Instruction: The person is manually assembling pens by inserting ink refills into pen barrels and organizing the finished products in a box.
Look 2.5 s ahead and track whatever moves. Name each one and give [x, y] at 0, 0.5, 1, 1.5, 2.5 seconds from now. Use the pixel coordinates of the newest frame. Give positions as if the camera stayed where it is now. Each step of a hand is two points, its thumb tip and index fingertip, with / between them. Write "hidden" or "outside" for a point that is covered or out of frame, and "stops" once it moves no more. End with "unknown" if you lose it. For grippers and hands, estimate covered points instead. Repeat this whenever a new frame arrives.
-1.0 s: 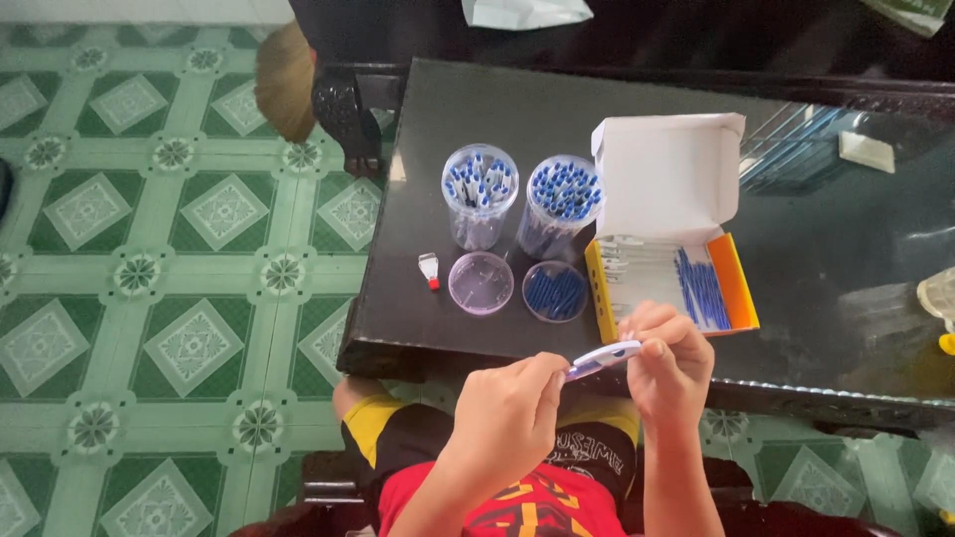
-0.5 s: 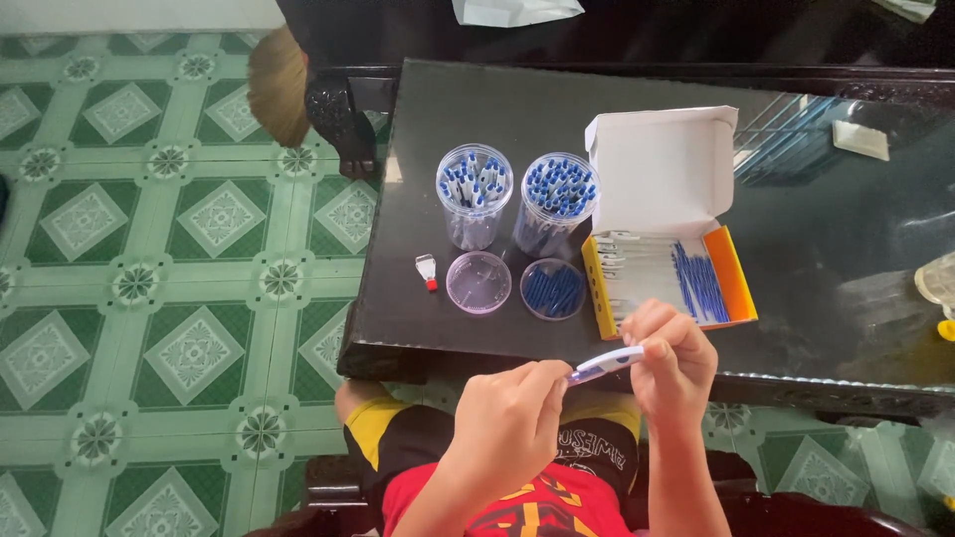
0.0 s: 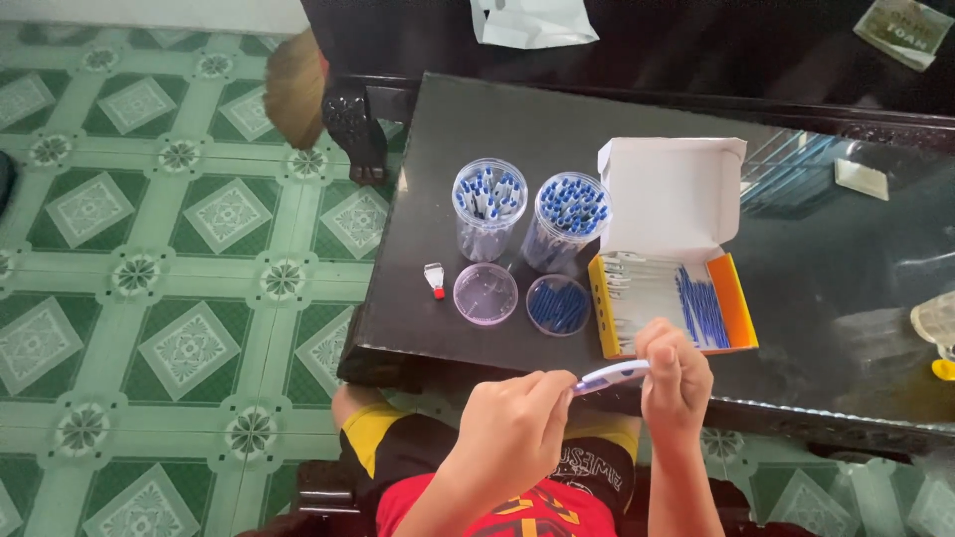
white and blue pen: [610, 374] [562, 399] [543, 423] [600, 388] [578, 365]
left hand: [565, 391]/[566, 394] [538, 410]/[547, 403] [525, 434]/[532, 427] [573, 381]/[586, 377] [543, 369]/[567, 356]
right hand: [663, 347]/[654, 377] [588, 376]/[607, 405] [560, 423]/[562, 430] [649, 396]/[647, 430] [599, 371]/[589, 370]

